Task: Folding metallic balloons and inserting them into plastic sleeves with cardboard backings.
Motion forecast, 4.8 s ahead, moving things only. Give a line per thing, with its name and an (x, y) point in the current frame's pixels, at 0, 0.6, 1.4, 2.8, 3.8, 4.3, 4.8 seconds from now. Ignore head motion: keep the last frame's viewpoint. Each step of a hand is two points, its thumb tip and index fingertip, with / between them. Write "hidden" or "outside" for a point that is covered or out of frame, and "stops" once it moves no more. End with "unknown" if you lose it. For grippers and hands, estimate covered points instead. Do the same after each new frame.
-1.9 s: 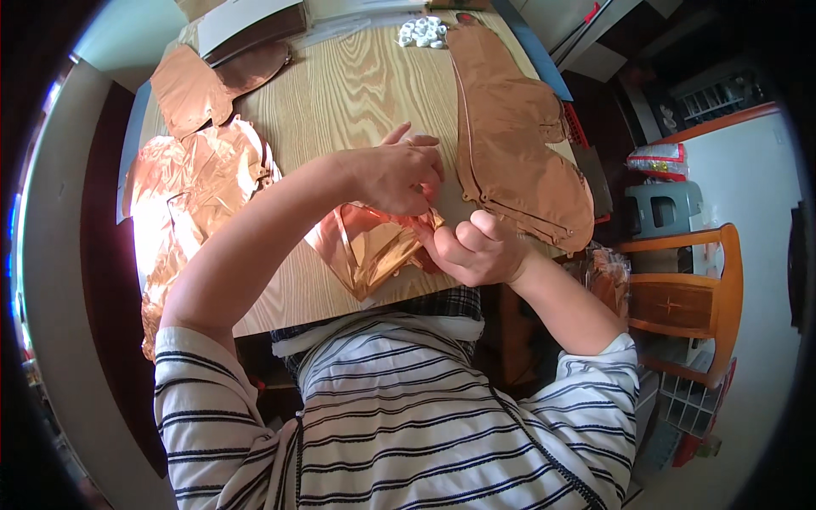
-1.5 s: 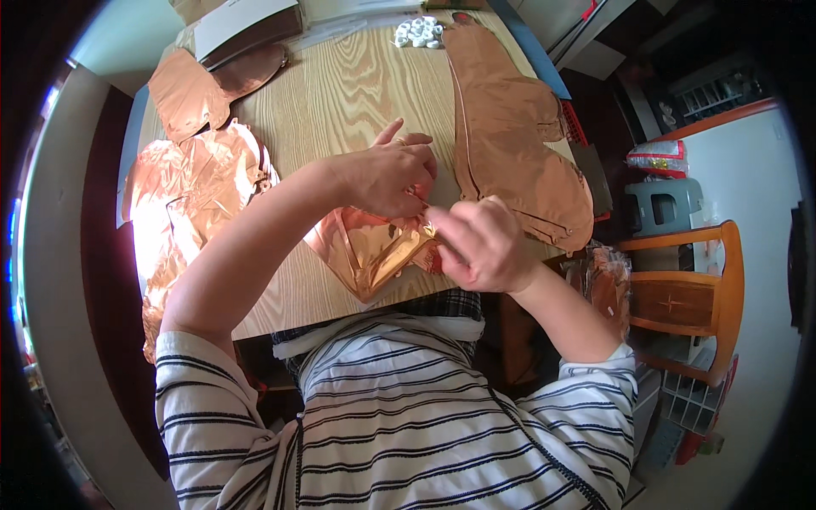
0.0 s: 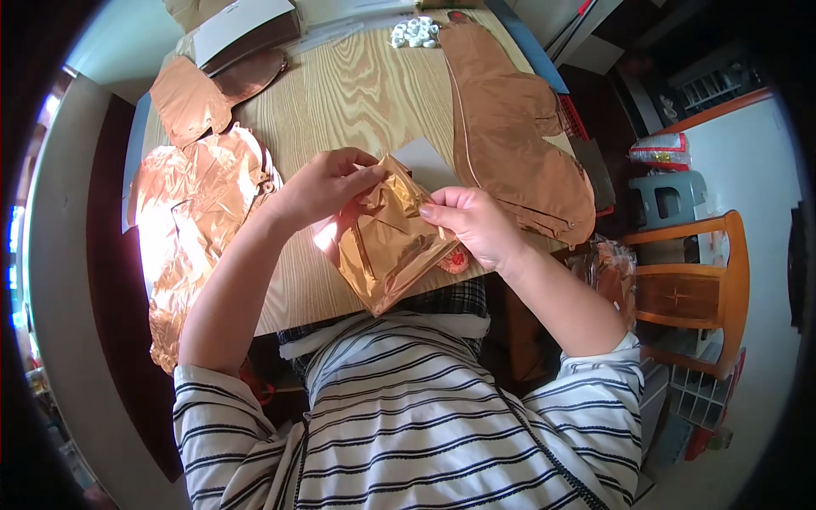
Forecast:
folded copper foil balloon: (389, 236) (381, 202) (394, 235) (371, 306) (385, 302) (386, 294) (385, 295)
white-grey cardboard backing: (405, 214) (394, 243) (393, 269) (375, 338) (387, 335) stops
left hand: (380, 173)/(375, 173) (327, 175)/(302, 120) (350, 279)/(335, 244) (363, 358)/(374, 335) (366, 357)/(369, 328) (363, 353)/(362, 324) (365, 352)/(361, 329)
right hand: (420, 207)/(416, 215) (436, 177)/(433, 183) (456, 233)/(453, 243) (433, 320)/(430, 330) (449, 313)/(447, 319) (454, 306)/(454, 311) (454, 305)/(455, 311)

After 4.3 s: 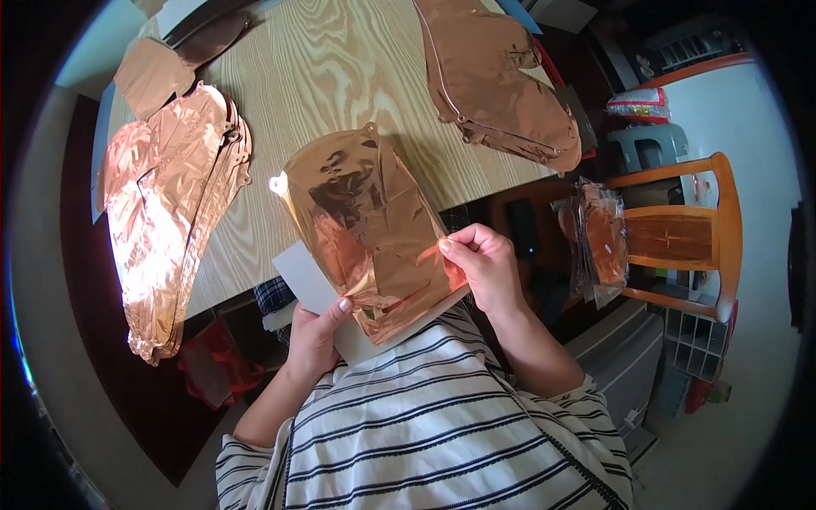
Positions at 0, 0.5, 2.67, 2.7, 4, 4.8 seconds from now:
folded copper foil balloon: (367, 233) (366, 234) (367, 245) (369, 246) (351, 185) (360, 198)
white-grey cardboard backing: (370, 270) (369, 271) (369, 284) (369, 286) (351, 247) (360, 258)
left hand: (348, 301)/(344, 272) (349, 300)/(344, 277) (312, 239)/(272, 195) (312, 238)/(274, 193) (343, 47)/(362, 6) (401, 248)/(423, 189)
right hand: (443, 239)/(443, 245) (443, 238)/(444, 246) (423, 247)/(414, 255) (422, 247)/(413, 255) (412, 211)/(418, 228) (414, 221)/(411, 236)

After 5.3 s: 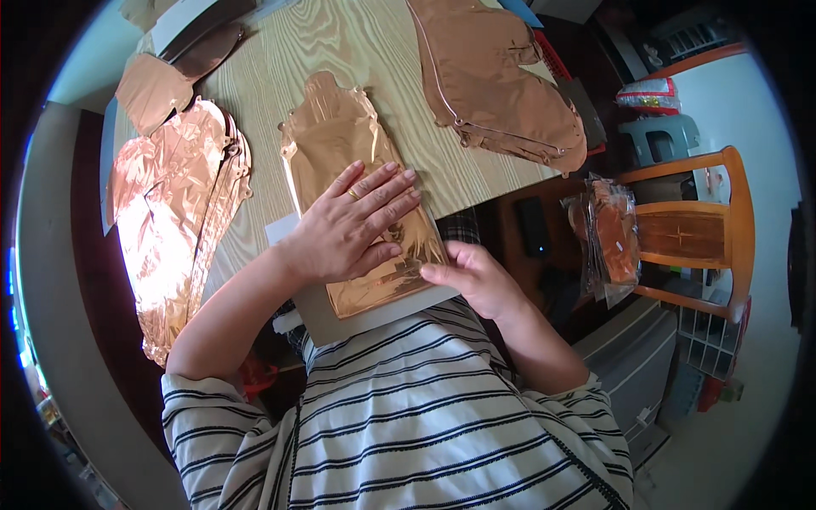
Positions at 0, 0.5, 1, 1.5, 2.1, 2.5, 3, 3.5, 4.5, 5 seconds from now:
folded copper foil balloon: (360, 207) (361, 208) (358, 208) (357, 207) (361, 199) (354, 196) (354, 194) (355, 193) (377, 185) (362, 188)
white-grey cardboard backing: (360, 260) (360, 263) (358, 261) (357, 259) (356, 249) (352, 247) (351, 246) (352, 245) (362, 237) (360, 252)
left hand: (397, 247)/(417, 190) (395, 248)/(417, 190) (391, 246)/(418, 193) (388, 242)/(417, 192) (366, 233)/(380, 174) (393, 259)/(406, 195) (394, 240)/(417, 185) (394, 236)/(422, 187) (344, 307)/(353, 285) (391, 305)/(394, 273)
right hand: (424, 265)/(415, 260) (436, 271)/(431, 276) (438, 266)/(428, 272) (434, 244)/(424, 258) (432, 239)/(429, 249) (431, 234)/(428, 243) (429, 237)/(429, 246) (424, 227)/(428, 246) (444, 223)/(444, 240) (437, 229)/(436, 243)

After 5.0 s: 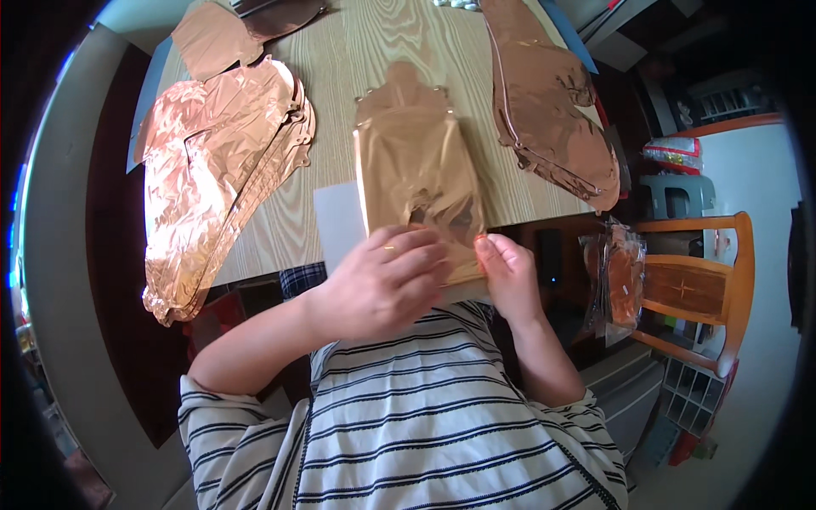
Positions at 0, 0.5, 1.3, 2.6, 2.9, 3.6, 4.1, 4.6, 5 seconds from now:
folded copper foil balloon: (417, 185) (412, 204) (412, 209) (416, 206) (417, 207) (426, 215) (436, 244) (479, 283) (434, 230)
white-grey cardboard backing: (402, 245) (397, 254) (397, 263) (399, 260) (400, 261) (410, 265) (415, 264) (451, 297) (416, 246)
left hand: (431, 300)/(443, 269) (445, 208)/(455, 181) (431, 215)/(436, 187) (423, 198)/(432, 184) (423, 199)/(429, 186) (415, 207)/(425, 188) (411, 200)/(419, 184) (458, 199)/(439, 207) (418, 173)/(408, 185)
right hand: (481, 238)/(476, 251) (474, 253)/(469, 256) (471, 260)/(467, 269) (475, 256)/(470, 271) (474, 257)/(471, 272) (483, 262)/(481, 273) (494, 263)/(489, 267) (551, 291)/(542, 293) (495, 228)/(486, 252)

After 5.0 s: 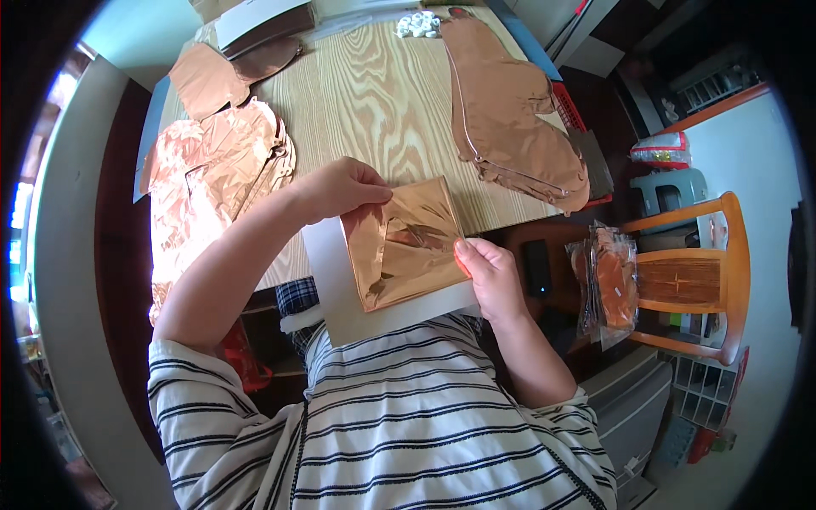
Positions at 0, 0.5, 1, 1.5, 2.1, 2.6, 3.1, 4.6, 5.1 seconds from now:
folded copper foil balloon: (405, 245) (403, 221) (390, 210) (386, 211) (385, 208) (386, 209) (393, 210) (398, 196) (400, 191)
white-grey cardboard backing: (390, 260) (388, 239) (376, 226) (370, 226) (369, 224) (369, 226) (376, 225) (383, 215) (384, 210)
left hand: (387, 195)/(380, 206) (377, 179)/(367, 186) (365, 170)/(358, 178) (363, 167)/(357, 173) (361, 165)/(356, 170) (375, 161)/(362, 169) (333, 172)/(327, 178) (362, 156)/(351, 139) (398, 198)/(388, 150)
right hand: (461, 238)/(456, 262) (456, 219)/(449, 237) (451, 205)/(463, 213) (374, 161)/(384, 163) (400, 155)/(402, 160) (401, 157)/(404, 163) (406, 156)/(410, 162) (409, 140)/(415, 147) (427, 136)/(437, 136)

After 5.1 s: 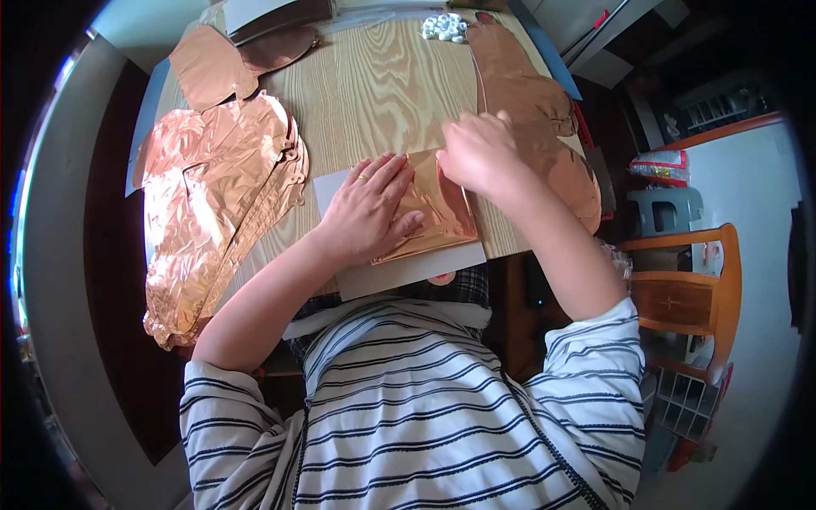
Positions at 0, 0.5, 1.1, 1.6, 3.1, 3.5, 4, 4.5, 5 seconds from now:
folded copper foil balloon: (418, 208) (422, 205) (423, 205) (423, 205) hidden (398, 194) (392, 204) (397, 211) (396, 217)
white-grey cardboard backing: (400, 226) (400, 224) (403, 225) (438, 245) (385, 175) (391, 197) (384, 210) (389, 217) (390, 223)
right hand: (450, 151)/(460, 151) (481, 260)/(482, 277) (478, 243)/(466, 244) (512, 260)/(499, 248) (462, 209)/(482, 205) (469, 188)/(484, 188) (397, 186)/(399, 136) (406, 199)/(405, 145) unknown

